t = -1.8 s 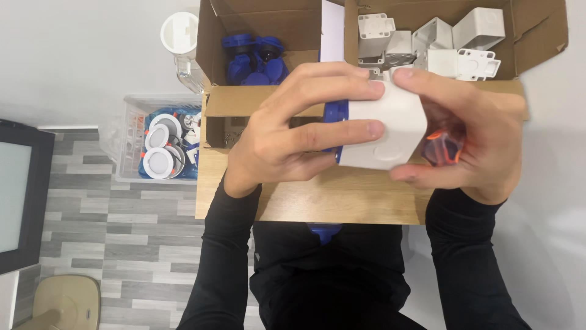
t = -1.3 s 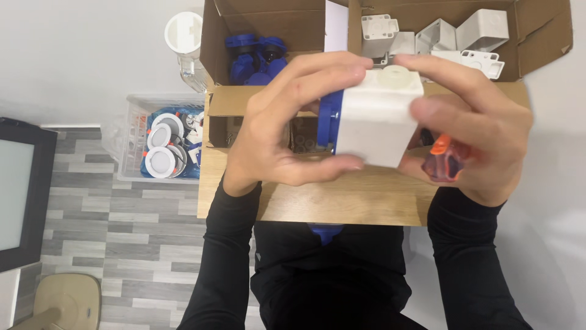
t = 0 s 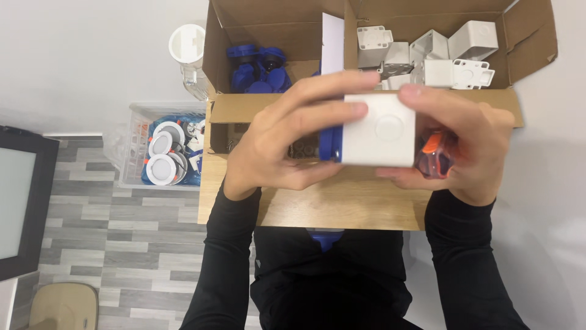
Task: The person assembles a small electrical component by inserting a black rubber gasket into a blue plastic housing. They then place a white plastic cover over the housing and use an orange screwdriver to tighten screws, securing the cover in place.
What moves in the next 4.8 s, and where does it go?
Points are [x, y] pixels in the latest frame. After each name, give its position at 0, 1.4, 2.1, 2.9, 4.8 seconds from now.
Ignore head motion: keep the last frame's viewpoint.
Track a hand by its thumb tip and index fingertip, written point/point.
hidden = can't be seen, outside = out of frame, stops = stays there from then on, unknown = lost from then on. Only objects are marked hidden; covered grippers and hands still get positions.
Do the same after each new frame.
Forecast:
assembled white and blue socket box: [369, 129] [362, 137] [356, 111] [228, 228] hidden
orange screwdriver: [435, 154] [435, 168] [436, 168] [383, 203] [373, 191]
left hand: [351, 148]/[360, 110] [359, 154]/[357, 113] [342, 141]/[348, 121] [199, 247]/[230, 199] unknown
right hand: [372, 170]/[412, 95] [368, 176]/[407, 110] [387, 191]/[410, 111] [359, 218]/[357, 200] [343, 202]/[345, 189]

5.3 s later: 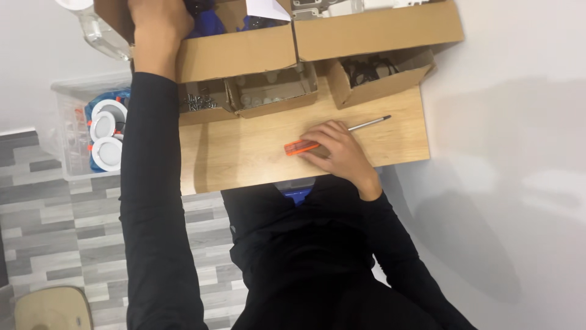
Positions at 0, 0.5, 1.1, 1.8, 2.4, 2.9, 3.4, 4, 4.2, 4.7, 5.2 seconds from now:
blue plastic socket housing: hidden [195, 26] [273, 144] [277, 140] [292, 171] [301, 172] [301, 167] stops
black rubber gasket: hidden hidden hidden hidden hidden [371, 124] [312, 168] [303, 166] stops
right hand: [301, 153]/[300, 140] [301, 155]/[304, 140] [312, 145]/[316, 140] [361, 66]/[366, 66] unknown

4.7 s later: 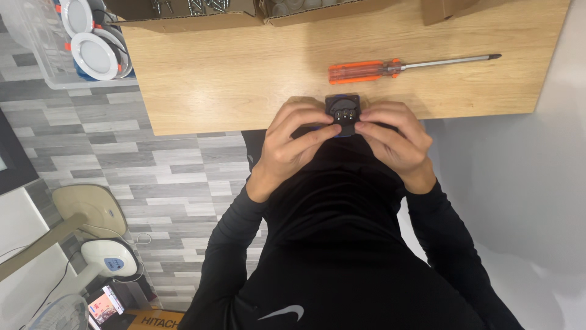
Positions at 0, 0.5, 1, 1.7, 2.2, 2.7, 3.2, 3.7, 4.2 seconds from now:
left hand: [338, 124]/[344, 128] [338, 122]/[343, 127] [340, 123]/[344, 121] [340, 131]/[340, 131] [348, 139]/[331, 113] [347, 139]/[332, 111] [349, 139]/[332, 111] [344, 138]/[331, 104] outside
right hand: [355, 119]/[356, 123] [353, 120]/[354, 123] [355, 118]/[356, 117] [353, 126]/[356, 124] [350, 126]/[352, 125] [348, 128]/[352, 130] [348, 127]/[351, 131] [370, 122]/[373, 103] [375, 102]/[380, 91]

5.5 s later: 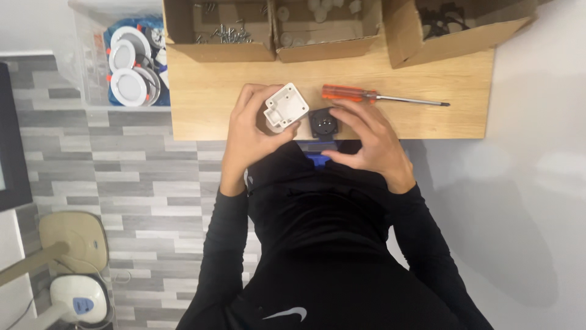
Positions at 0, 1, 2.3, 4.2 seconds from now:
white plastic cover box: [286, 107] [311, 109] [317, 118] [325, 118]
left hand: [299, 125]/[284, 86] [329, 142]/[318, 107] [326, 133]/[324, 107] [328, 24]/[337, 21]
right hand: [323, 148]/[330, 110] [307, 143]/[330, 114] [308, 134]/[330, 90] [307, 130]/[329, 92]

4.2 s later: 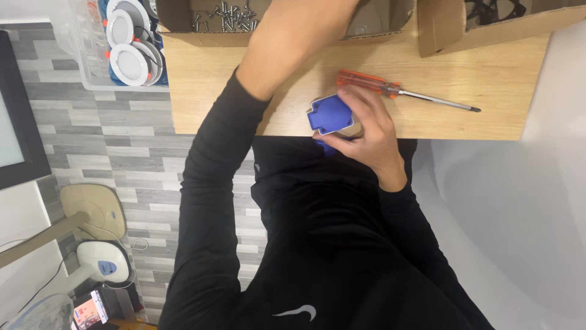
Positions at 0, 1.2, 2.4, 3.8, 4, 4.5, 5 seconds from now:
blue plastic socket housing: [331, 115] [357, 110] [358, 109] [349, 113] [347, 113] [345, 115] [343, 119]
white plastic cover box: [335, 118] [342, 110] [344, 109] [340, 109] [339, 110] [344, 116] [343, 120]
left hand: [344, 9]/[355, 5] [321, 121]/[321, 111] [327, 118]/[327, 108] [320, 116]/[325, 121] [318, 124]/[316, 114] [322, 121]/[324, 113] [321, 125]/[323, 110]
right hand: [315, 130]/[341, 90] [330, 128]/[376, 90] [330, 126]/[375, 91] [325, 127]/[364, 96] [324, 128]/[362, 96] [320, 127]/[358, 97] [319, 131]/[355, 99]

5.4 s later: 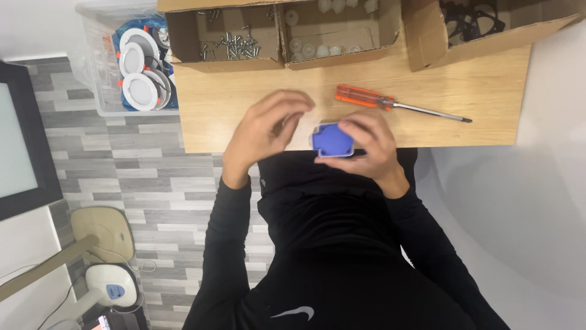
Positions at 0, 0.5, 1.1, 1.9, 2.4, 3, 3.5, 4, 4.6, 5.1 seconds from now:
orange screwdriver: [401, 105] [400, 105] [145, 114] [174, 21] [122, 43] [205, 130] [270, 131] [271, 131] [278, 124] [276, 125]
blue plastic socket housing: [332, 140] [325, 145] [323, 141] [324, 136] [323, 135] [322, 130] stops
white plastic cover box: [333, 141] [326, 145] [325, 142] [325, 137] [325, 136] [323, 130] stops
small white plastic plug: [310, 141] [305, 144] [295, 145] [294, 139] [294, 140] [300, 135] stops
small metal screw: hidden hidden hidden hidden hidden [332, 102] [371, 121] [374, 120] [380, 114] [385, 116]
left hand: [306, 114]/[316, 111] [354, 105]/[363, 94] [81, 138]/[12, 114] [160, 25]/outside [112, 64]/[52, 45] [119, 168]/[57, 143] [205, 149]/[174, 123] [200, 146]/[165, 124] [214, 138]/[184, 117] [247, 132]/[185, 103]
right hand: [317, 155]/[339, 121] [312, 156]/[328, 126] [308, 159]/[332, 125] [308, 154]/[330, 120] [308, 154]/[331, 120] [347, 127]/[359, 99] [362, 122]/[367, 117] [376, 124]/[379, 121] [376, 118]/[384, 110] [381, 120]/[388, 115]

